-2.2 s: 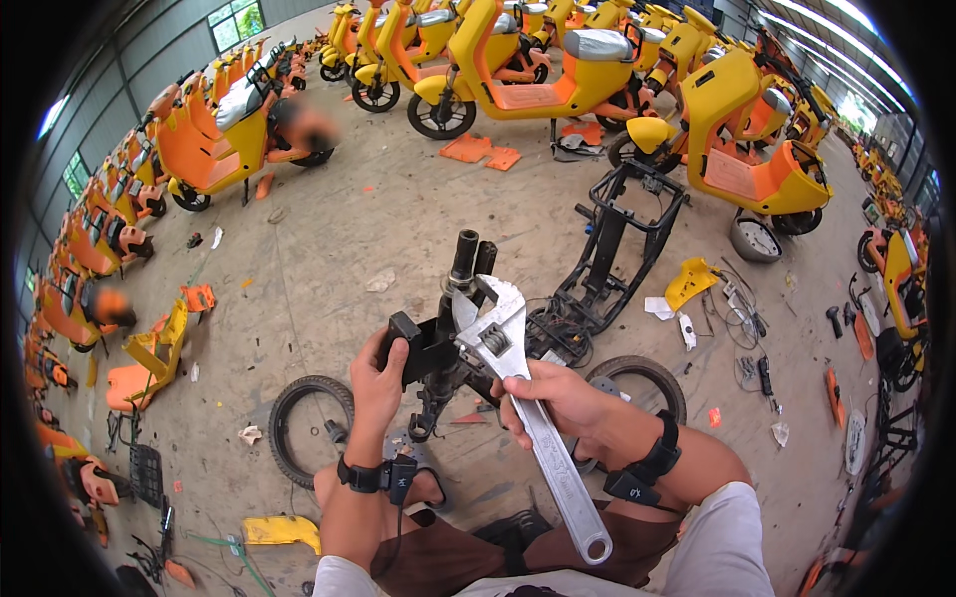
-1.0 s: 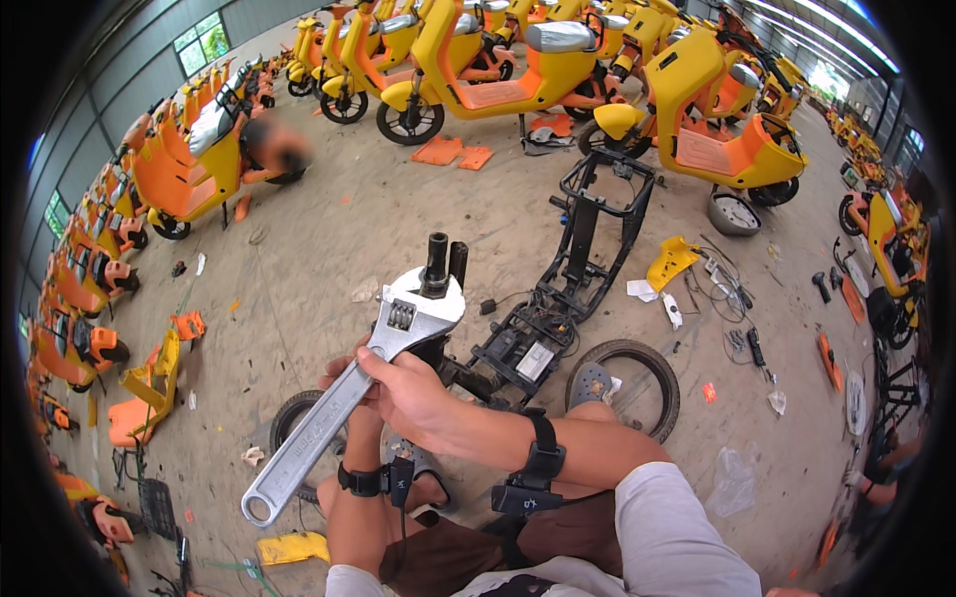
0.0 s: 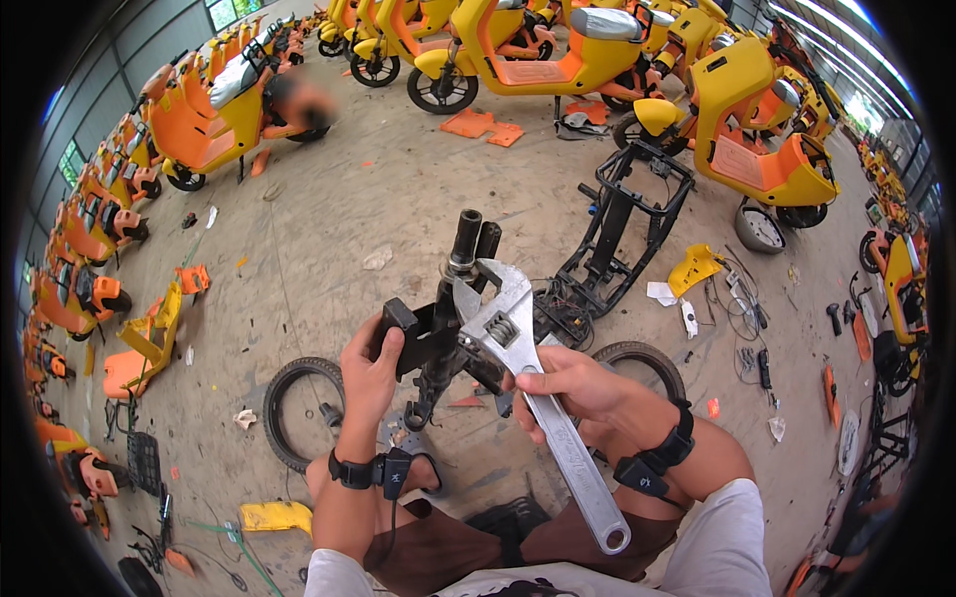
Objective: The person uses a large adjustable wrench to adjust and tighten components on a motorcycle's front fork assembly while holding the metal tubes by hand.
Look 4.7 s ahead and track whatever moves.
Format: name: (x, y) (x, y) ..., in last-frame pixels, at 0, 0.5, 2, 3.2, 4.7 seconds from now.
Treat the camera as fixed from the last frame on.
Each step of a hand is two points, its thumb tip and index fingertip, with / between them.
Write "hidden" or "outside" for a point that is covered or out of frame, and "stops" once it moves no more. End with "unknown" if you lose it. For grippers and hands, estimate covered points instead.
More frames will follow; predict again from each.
large silver adjustable wrench: (544, 403) (544, 390) (535, 404) (368, 394) (459, 410)
right hand: (520, 376)/(510, 385) (518, 361)/(510, 372) (511, 368)/(501, 376) (383, 360)/(383, 352) (442, 386)/(435, 383)

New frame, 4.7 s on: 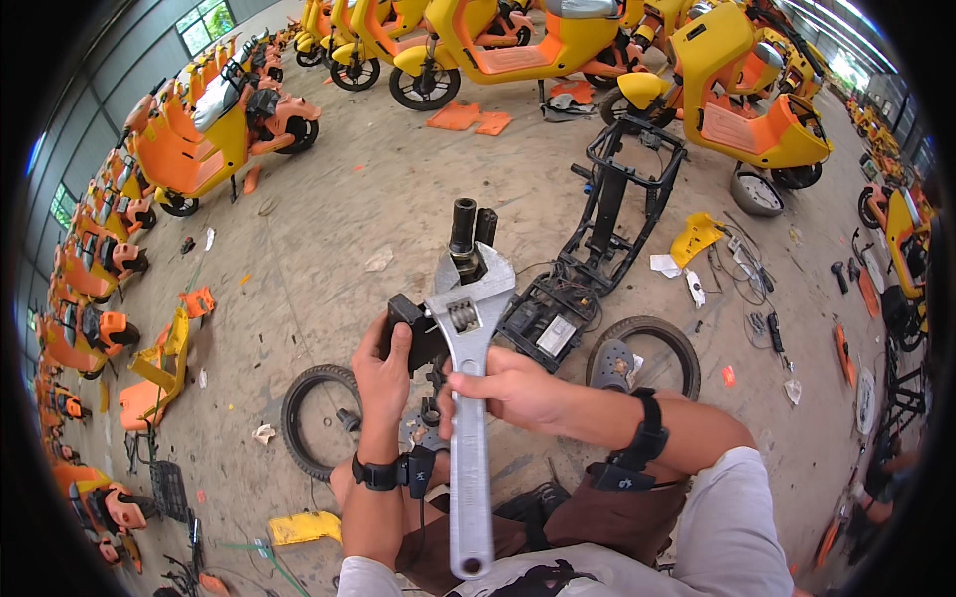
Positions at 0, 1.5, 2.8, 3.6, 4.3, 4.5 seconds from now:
large silver adjustable wrench: (471, 400) (610, 386) (598, 398) (589, 403) (583, 412) (579, 405)
silver steering stem nut: (463, 255) (444, 260) (446, 258) (448, 254) (456, 257) (458, 255)
left hand: (404, 324)/(395, 312) (459, 259)/(438, 245) (457, 256)/(427, 239) (455, 258)/(422, 240) (455, 258)/(427, 239) (452, 275)/(412, 223)
right hand: (451, 377)/(444, 375) (602, 373)/(589, 365) (585, 381)/(571, 376) (574, 387)/(562, 381) (566, 390)/(553, 384) (561, 387)/(550, 382)

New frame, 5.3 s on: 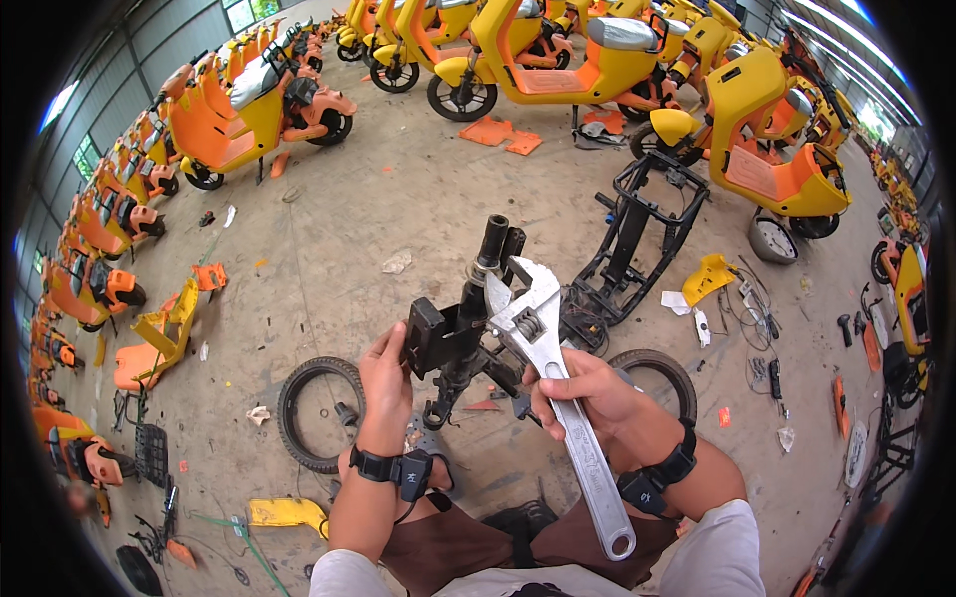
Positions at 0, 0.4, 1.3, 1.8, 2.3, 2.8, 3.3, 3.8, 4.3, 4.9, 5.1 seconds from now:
large silver adjustable wrench: (563, 403) (565, 391) (517, 410) (572, 385) (591, 376) (600, 356) (581, 366) (490, 449) (365, 419) (341, 292) (350, 249)
silver steering stem nut: (485, 269) (485, 269) (484, 268) (486, 268) (486, 268) (486, 271) (485, 269) (457, 301) (454, 331) (490, 271) (483, 271)
left hand: (392, 325)/(406, 324) (394, 335)/(400, 325) (398, 339)/(401, 328) (570, 458)/(579, 427) (649, 464)/(663, 427) (665, 456)/(671, 414) (420, 314)/(412, 300) (428, 323)/(424, 299) (458, 345)/(428, 307) (367, 295)/(337, 265) (358, 251)/(341, 225)
right hand: (545, 382)/(530, 378) (544, 375)/(531, 373) (498, 380)/(494, 382) (533, 360)/(538, 368) (547, 370)/(553, 360) (646, 479)/(667, 411) (634, 481)/(629, 424) (450, 547)/(478, 478) (285, 460)/(337, 412) (391, 382)/(370, 397) (497, 361)/(475, 373)

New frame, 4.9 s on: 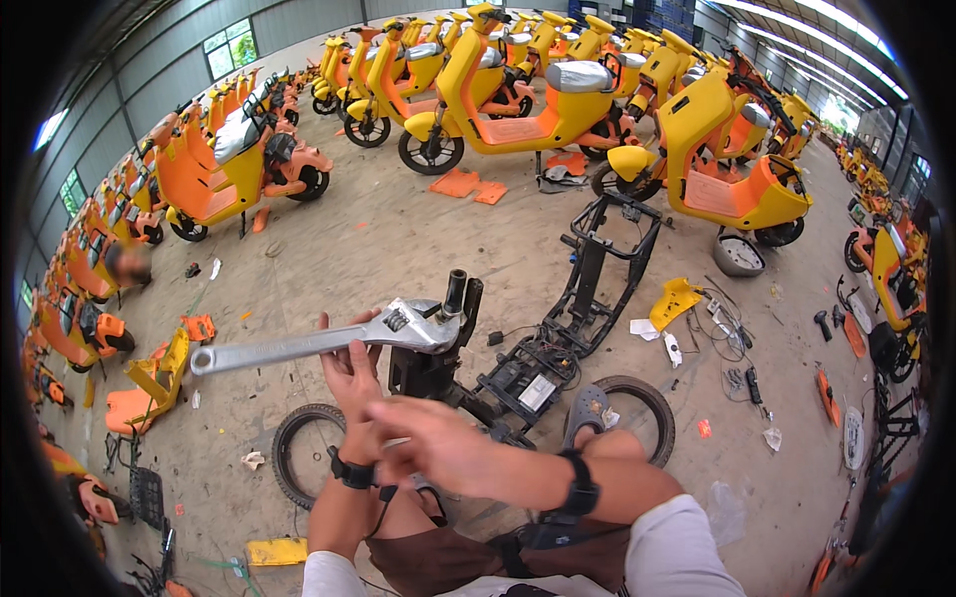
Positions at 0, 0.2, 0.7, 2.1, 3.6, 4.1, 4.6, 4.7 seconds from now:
large silver adjustable wrench: (329, 340) (337, 301) (401, 247) (341, 472) (304, 470) (320, 484) stops
dark adjustable wrench: hidden hidden hidden hidden (620, 475) (602, 405) (512, 391) (517, 387)
left hand: (350, 341)/(324, 317) (341, 305)/(325, 283) (389, 252)/(393, 249) (339, 469)/(322, 456) (302, 486)/(294, 470) (314, 482)/(318, 469) (318, 486)/(313, 475) (317, 487)/(312, 476)
right hand: (375, 406)/(358, 422) (461, 390)/(444, 401) (509, 381)/(489, 386) (473, 351)/(470, 350) (617, 478)/(621, 481) (606, 449)/(615, 418) (517, 380)/(496, 392) (529, 366)/(502, 397)

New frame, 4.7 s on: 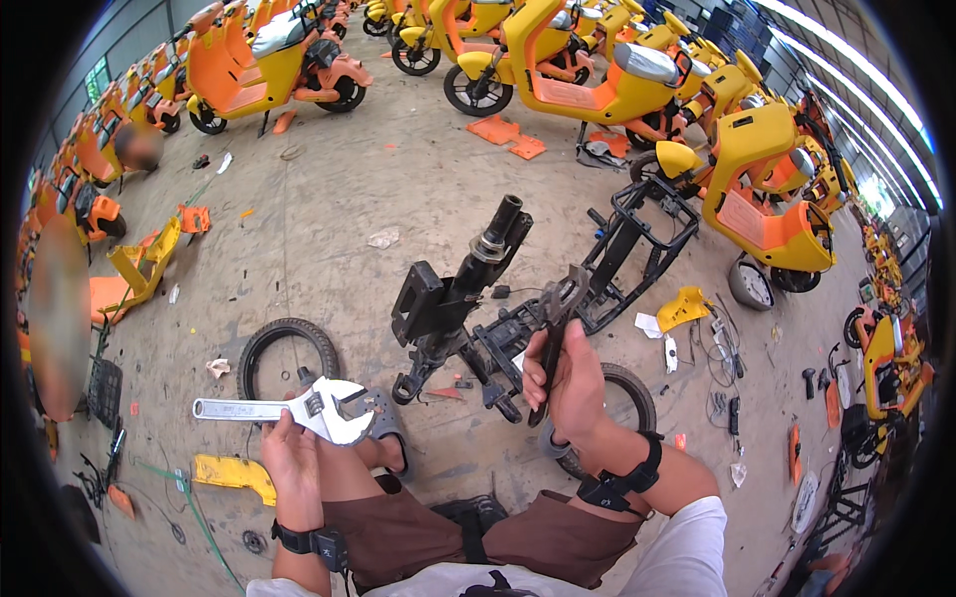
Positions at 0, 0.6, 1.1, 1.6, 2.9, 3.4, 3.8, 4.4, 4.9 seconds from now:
large silver adjustable wrench: (287, 410) (280, 410) (286, 407) (262, 430) (294, 416) (280, 413) stops
dark adjustable wrench: (556, 343) (552, 337) (557, 311) (587, 347) (538, 325) (555, 322) (577, 307) (579, 296) (569, 304)
left hand: (284, 409)/(282, 395) (276, 407)/(278, 394) (283, 405)/(288, 388) (267, 422)/(261, 418) (265, 387)/(278, 396) (363, 275)/(355, 263) (426, 282)/(430, 278) stops
right hand: (578, 322)/(534, 350) (547, 322)/(534, 337) (540, 299)/(543, 280) (576, 318)/(577, 309) (528, 303)/(522, 290) (541, 312)/(550, 271) (557, 295)/(570, 264) (558, 292)/(563, 254) (546, 294)/(556, 265)

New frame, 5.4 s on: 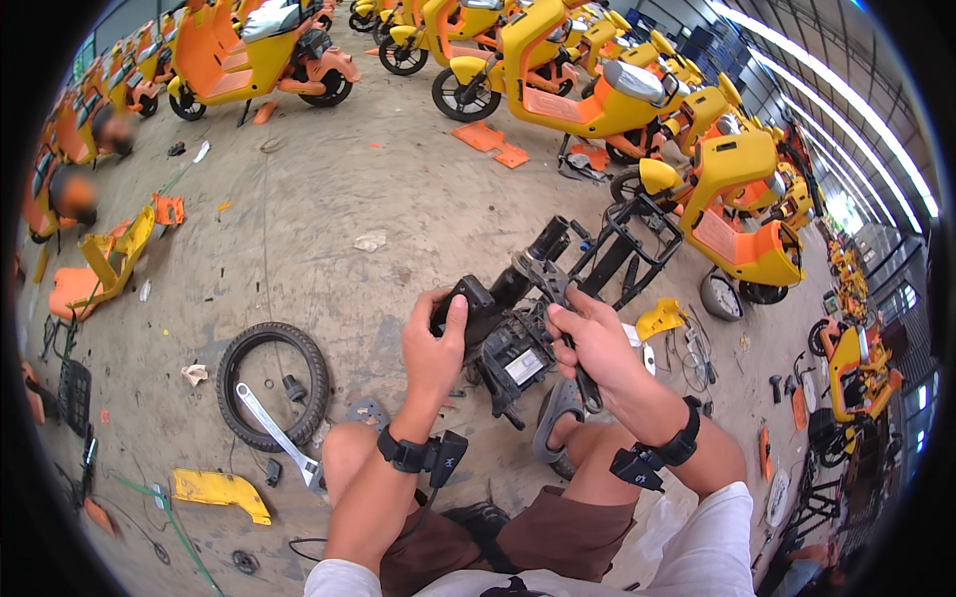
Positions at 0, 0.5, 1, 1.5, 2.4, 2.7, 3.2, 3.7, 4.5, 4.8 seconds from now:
dark adjustable wrench: (569, 334) (580, 335) (596, 314) (585, 319) (604, 330) (600, 305) (584, 324) (546, 347) (593, 565) (568, 588)
silver steering stem nut: (530, 263) (530, 263) (530, 263) (530, 263) (530, 263) (530, 263) (528, 261) (511, 260) (478, 228) hidden
left hand: (459, 298)/(453, 298) (456, 299)/(450, 294) (451, 302)/(447, 298) (451, 301)/(445, 299) (452, 302)/(447, 294) (450, 301)/(445, 296) (449, 301)/(444, 296) (433, 291)/(427, 283) (426, 280)/(408, 263) (342, 309)/(308, 269)
right hand: (552, 309)/(549, 308) (571, 314)/(571, 284) (580, 303)/(569, 272) (568, 302)/(563, 276) (585, 311)/(580, 281) (581, 296)/(572, 268) (563, 301)/(559, 299) (541, 298)/(533, 302) (594, 561)/(590, 569) (564, 588)/(563, 591)

